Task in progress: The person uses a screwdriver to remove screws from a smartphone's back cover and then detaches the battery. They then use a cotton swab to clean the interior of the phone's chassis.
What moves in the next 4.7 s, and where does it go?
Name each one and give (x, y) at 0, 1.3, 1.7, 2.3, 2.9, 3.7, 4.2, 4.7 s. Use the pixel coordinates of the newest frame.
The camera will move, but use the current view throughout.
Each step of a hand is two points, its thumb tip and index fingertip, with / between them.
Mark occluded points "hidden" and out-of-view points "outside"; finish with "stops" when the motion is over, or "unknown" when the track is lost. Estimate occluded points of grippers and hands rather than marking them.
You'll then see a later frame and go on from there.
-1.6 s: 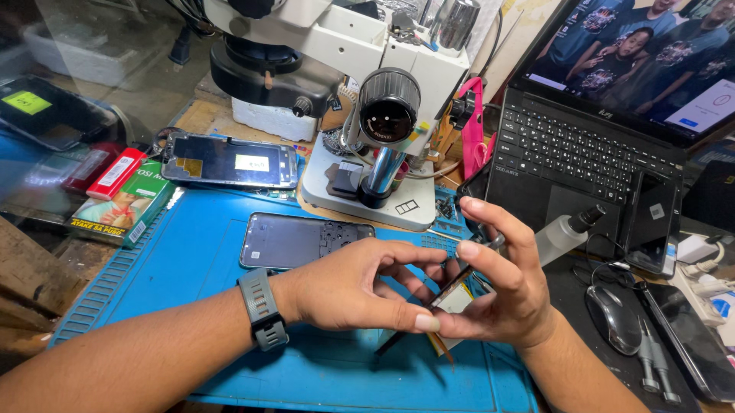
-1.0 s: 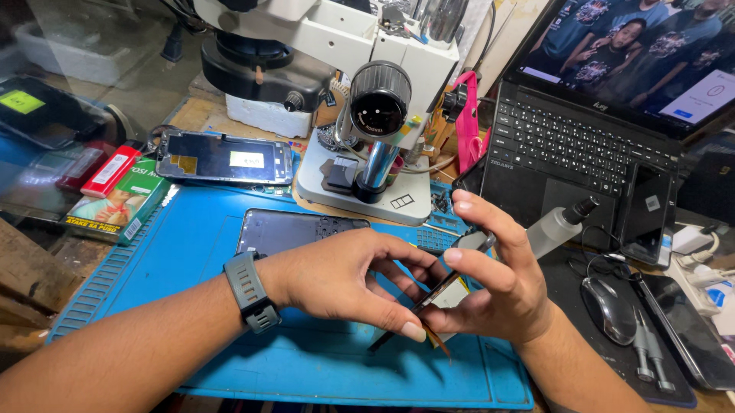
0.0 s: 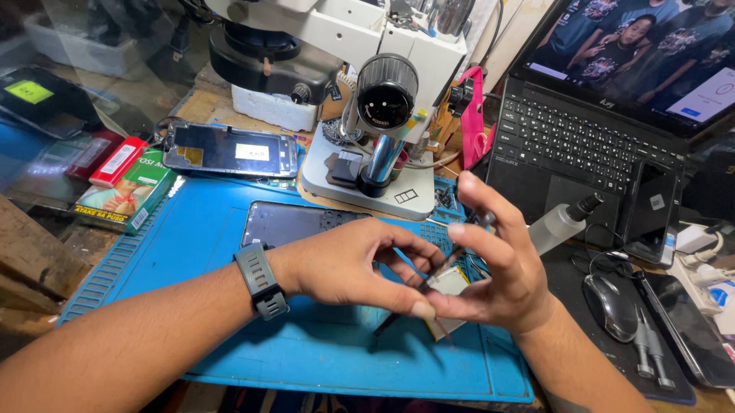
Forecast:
black smartphone body with screen: (432, 279) (452, 272) (414, 282) (391, 243) (395, 243) (390, 242) (382, 238) (387, 250)
left hand: (421, 316)/(444, 266) (340, 155)/(429, 196) (428, 236)/(464, 214) (384, 186)/(439, 228) (386, 191)/(434, 233) (387, 193)/(429, 235) (375, 178)/(430, 202) (382, 182)/(438, 216)
right hand: (420, 298)/(458, 228) (535, 266)/(511, 247) (446, 273)/(450, 234) (451, 268)/(445, 253) (435, 271)/(454, 261) (431, 260)/(448, 257) outside unknown

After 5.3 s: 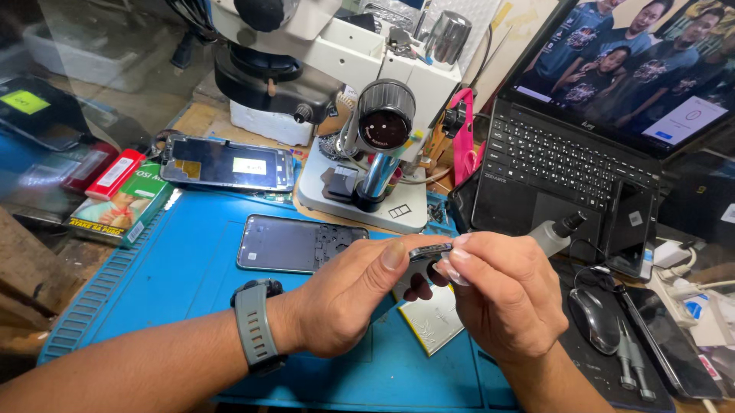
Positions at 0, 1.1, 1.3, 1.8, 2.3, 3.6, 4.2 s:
black smartphone body with screen: (404, 275) (417, 285) (418, 285) (424, 289) (431, 291) (438, 303) (441, 306)
small thin translucent pry card: (455, 268) (461, 283) (462, 284) (466, 294) (469, 299) (473, 319) (475, 326)
left hand: (401, 249)/(457, 247) (413, 269)/(469, 257) (415, 272)/(468, 257) (418, 288)/(466, 266) (426, 296)/(468, 269) (428, 313)/(464, 294) (438, 318)/(472, 290)
right hand: (443, 253)/(460, 252) (465, 263)/(470, 258) (468, 266)/(471, 261) (467, 271)/(472, 268) (463, 272)/(472, 271) (453, 285)/(473, 284) (453, 296)/(473, 294)

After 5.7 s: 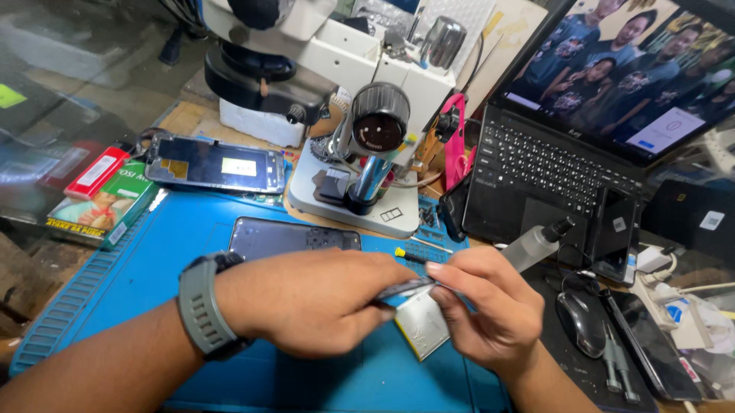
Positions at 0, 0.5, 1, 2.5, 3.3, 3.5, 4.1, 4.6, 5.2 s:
black smartphone body with screen: (390, 293) (360, 298) (365, 300) (303, 302) (302, 309) (301, 310) (330, 304) stops
small thin translucent pry card: (442, 287) (408, 306) (400, 300) (402, 309) (387, 318) (388, 321) (400, 311) (394, 311) (400, 313)
left hand: (387, 322)/(416, 305) (341, 318)/(358, 306) (347, 312)/(356, 290) (355, 315)/(351, 295) (351, 322)/(353, 302) (351, 327)/(350, 313) (354, 316)/(331, 259) (356, 332)/(333, 262) (354, 341)/(334, 269)
right hand: (434, 287)/(441, 269) (401, 304)/(413, 293) (399, 303)/(411, 298) (398, 330)/(416, 323) (387, 328)/(398, 321) (386, 331)/(403, 324) (407, 319)/(409, 309) (405, 320)/(408, 307) (397, 316)/(425, 318)

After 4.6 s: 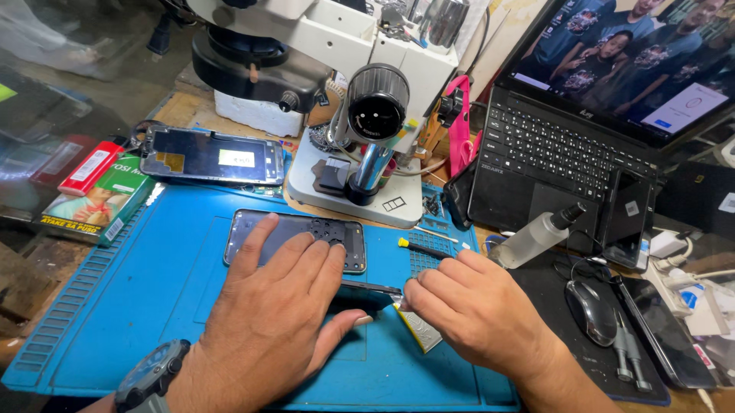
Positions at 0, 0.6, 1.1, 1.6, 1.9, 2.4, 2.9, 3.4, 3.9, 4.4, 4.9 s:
left hand: (361, 322)/(337, 251) (359, 332)/(338, 258) (360, 332)/(336, 269) (361, 335)/(334, 276) (362, 333)/(335, 273) (360, 332)/(333, 272) (362, 336)/(334, 266) (363, 335)/(333, 272) (362, 334)/(333, 273) (363, 335)/(332, 274) (350, 334)/(336, 261)
right hand: (412, 310)/(415, 296) (404, 306)/(433, 308) (390, 305)/(417, 302) (377, 308)/(414, 304) (395, 309)/(425, 306) (422, 312)/(423, 301) (432, 321)/(438, 313) (408, 309)/(414, 304) (402, 307)/(411, 303) (396, 308)/(403, 300) (382, 309)/(381, 296)

